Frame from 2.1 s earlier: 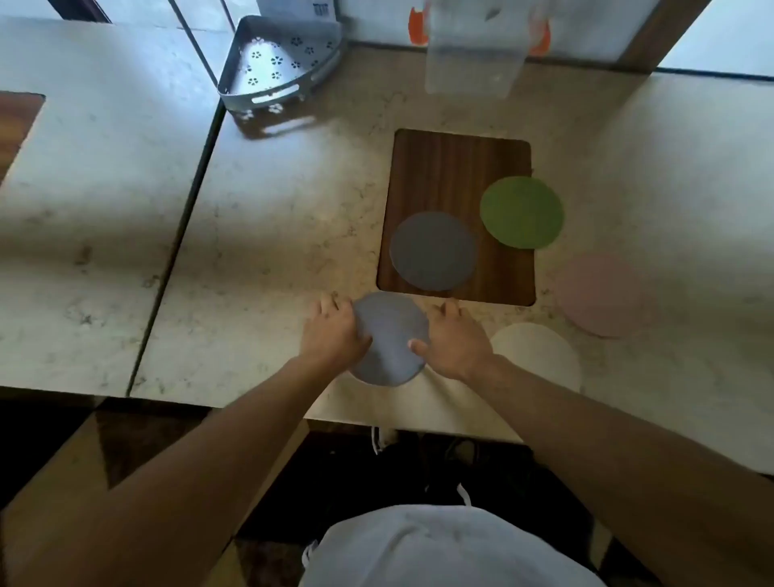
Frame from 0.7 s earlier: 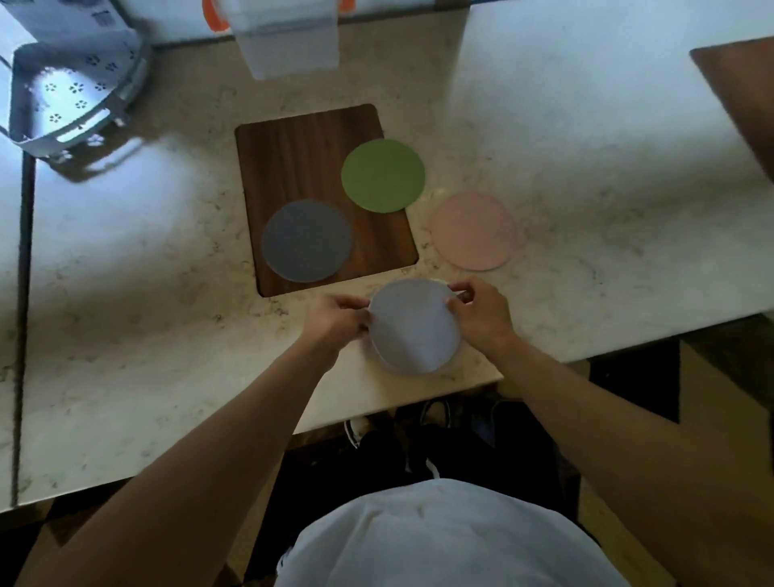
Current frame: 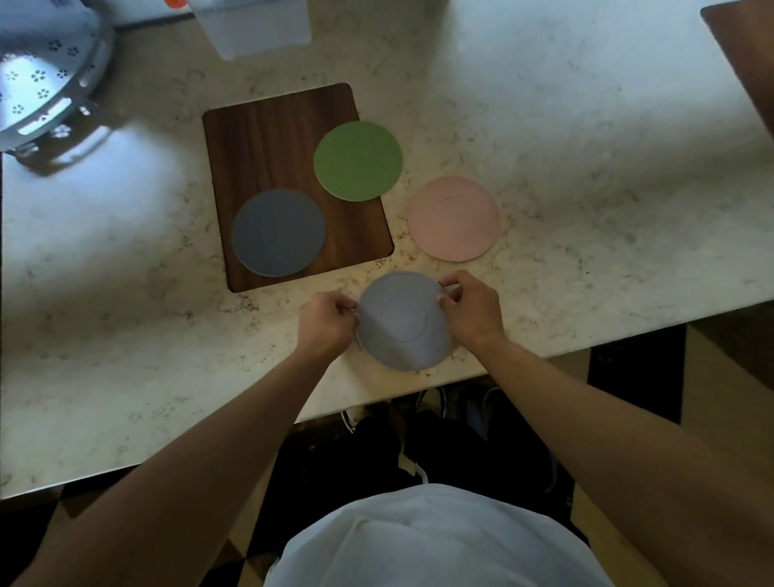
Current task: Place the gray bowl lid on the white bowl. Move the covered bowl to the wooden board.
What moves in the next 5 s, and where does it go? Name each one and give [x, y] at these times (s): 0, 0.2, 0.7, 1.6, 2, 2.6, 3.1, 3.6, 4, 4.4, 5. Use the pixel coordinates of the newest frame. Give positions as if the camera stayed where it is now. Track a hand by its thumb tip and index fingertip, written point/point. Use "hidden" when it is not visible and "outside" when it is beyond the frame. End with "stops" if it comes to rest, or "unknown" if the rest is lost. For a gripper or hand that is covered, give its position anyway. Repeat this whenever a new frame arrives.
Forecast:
light gray round silicone mat: [405, 320] [406, 320] [408, 320] [425, 288] [450, 237] [457, 215] [456, 216] [457, 219] [442, 214] [374, 171] [357, 160]
left hand: [349, 313]/[354, 304] [349, 312]/[355, 303] [359, 322]/[362, 319] [384, 279]/[390, 268] [404, 238]/[407, 225] [412, 213]/[415, 202] [411, 209]/[418, 203] [413, 215]/[418, 212] [398, 212]/[395, 204] [331, 173]/[330, 164] [317, 161]/[313, 152]
right hand: [442, 295]/[440, 287] [444, 295]/[443, 286] [440, 298]/[446, 286] [460, 266]/[463, 261] [483, 214]/[492, 211] [489, 196]/[495, 194] [489, 196]/[496, 195] [489, 203]/[491, 207] [469, 188]/[473, 188] [405, 142]/[402, 147] [386, 136]/[393, 137]

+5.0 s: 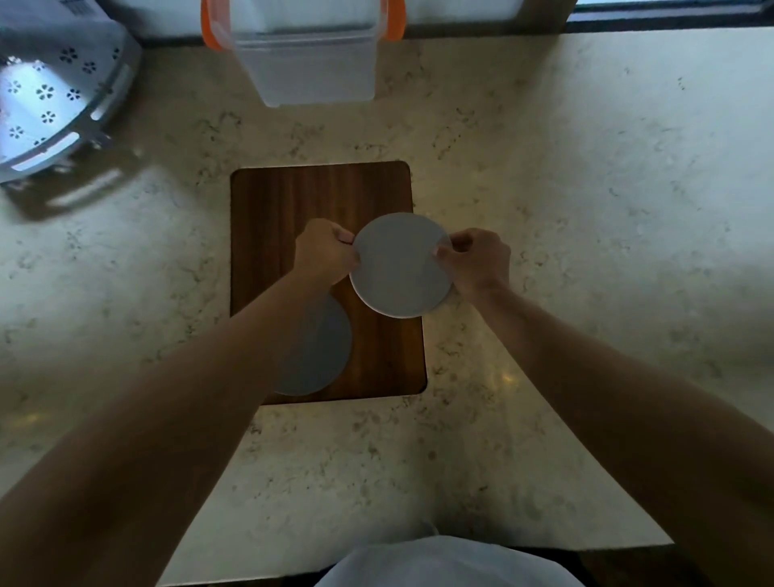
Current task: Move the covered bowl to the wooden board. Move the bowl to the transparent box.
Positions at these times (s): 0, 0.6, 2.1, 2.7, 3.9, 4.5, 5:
light gray round silicone mat: [402, 264] [404, 266] [284, 348] [283, 342] [287, 346] [295, 345] [300, 219]
left hand: [355, 259]/[352, 246] [357, 258]/[354, 262] [236, 344]/[239, 341] [238, 341]/[240, 349] [255, 327]/[252, 328] [258, 329]/[256, 329] [253, 210]/[250, 206]
right hand: [440, 244]/[447, 240] [441, 248]/[451, 245] [334, 315]/[340, 298] [332, 299]/[336, 285] [329, 324]/[345, 303] [348, 331]/[348, 317] [361, 198]/[366, 191]

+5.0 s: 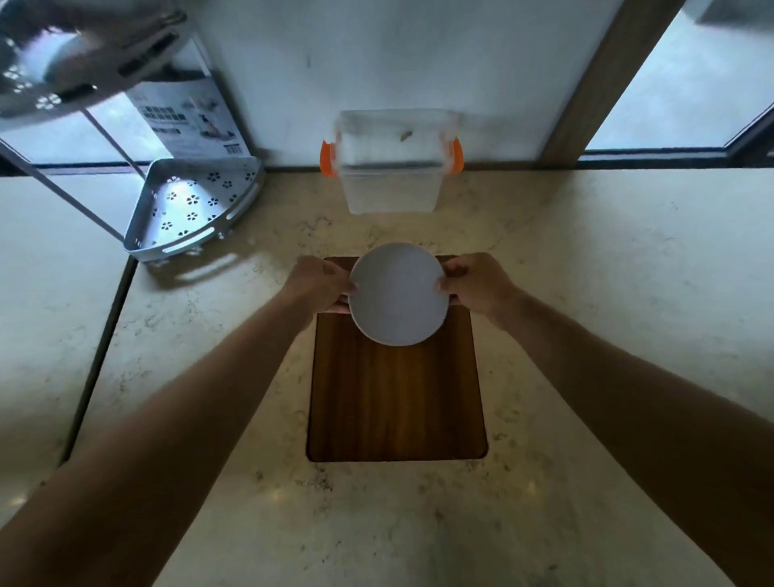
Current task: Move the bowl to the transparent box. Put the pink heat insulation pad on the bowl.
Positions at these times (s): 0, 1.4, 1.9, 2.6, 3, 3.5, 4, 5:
light gray round silicone mat: [398, 293] [391, 114] [392, 122] [390, 119] [363, 115] stops
pink lettered heat insulation pads with hanging tabs: hidden [119, 50] [119, 50] [119, 50] [119, 50] [119, 50] [130, 48] outside
left hand: [354, 286]/[352, 283] [352, 134]/[354, 130] [351, 133]/[354, 132] [357, 129]/[354, 120] [330, 125]/[314, 112] [187, 104]/[174, 88] [113, 70]/[80, 30] [158, 8]/outside
right hand: [438, 280]/[440, 275] [429, 125]/[424, 121] [428, 128]/[427, 124] [421, 113]/[428, 110] [371, 115]/[383, 92] [235, 46]/[262, 60] [129, 20]/[159, 67] outside

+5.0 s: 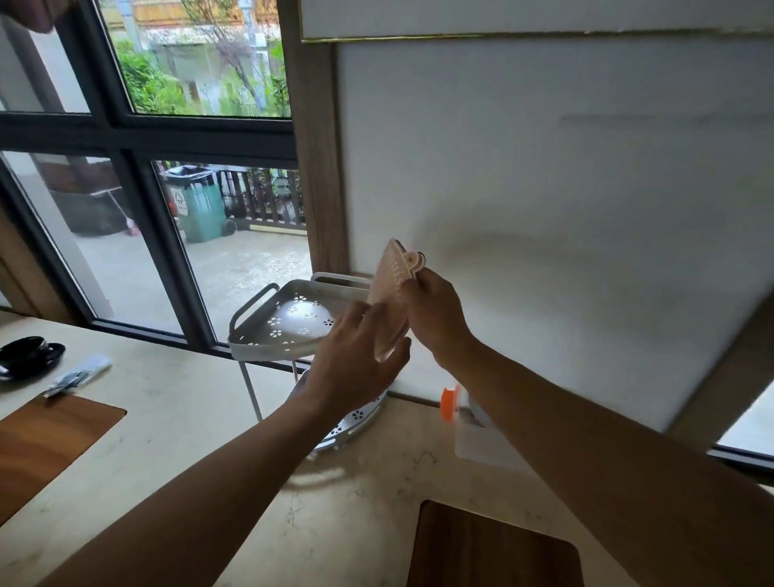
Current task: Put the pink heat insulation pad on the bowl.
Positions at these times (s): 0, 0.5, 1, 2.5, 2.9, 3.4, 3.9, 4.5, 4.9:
pink lettered heat insulation pads with hanging tabs: [389, 294] [475, 384] [522, 386] [504, 402] stops
left hand: [405, 342]/[388, 311] [441, 368]/[428, 337] [487, 367]/[478, 372] [474, 382]/[475, 376] [477, 389]/[475, 368] [488, 386]/[470, 360] [507, 408]/[471, 360] [550, 520]/[488, 422] outside/[493, 473]
right hand: [409, 277]/[397, 286] [507, 348]/[505, 361] [554, 348]/[552, 344] [526, 385]/[529, 378] [525, 390]/[531, 376] [544, 398]/[555, 376] [568, 424]/[580, 376] [634, 525]/[640, 438] outside/[667, 510]

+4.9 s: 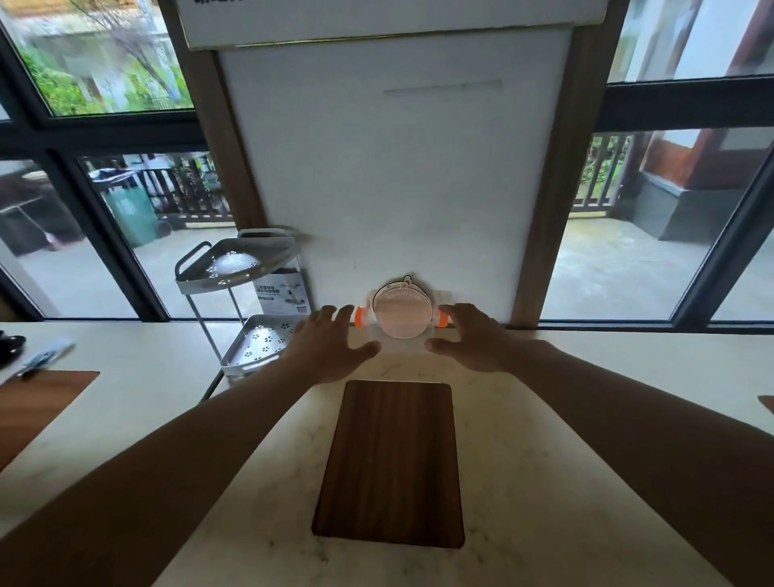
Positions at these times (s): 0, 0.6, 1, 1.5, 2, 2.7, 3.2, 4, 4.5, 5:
left hand: [379, 344]/[348, 306] [365, 327]/[348, 302] [364, 305]/[358, 297] [384, 300]/[385, 299] [383, 299]/[381, 296] [382, 291]/[382, 290] stops
right hand: [426, 343]/[440, 306] [420, 326]/[434, 309] [431, 303]/[434, 299] [424, 300]/[422, 295] [419, 299]/[424, 296] [421, 297]/[427, 294] [417, 302]/[421, 292] stops

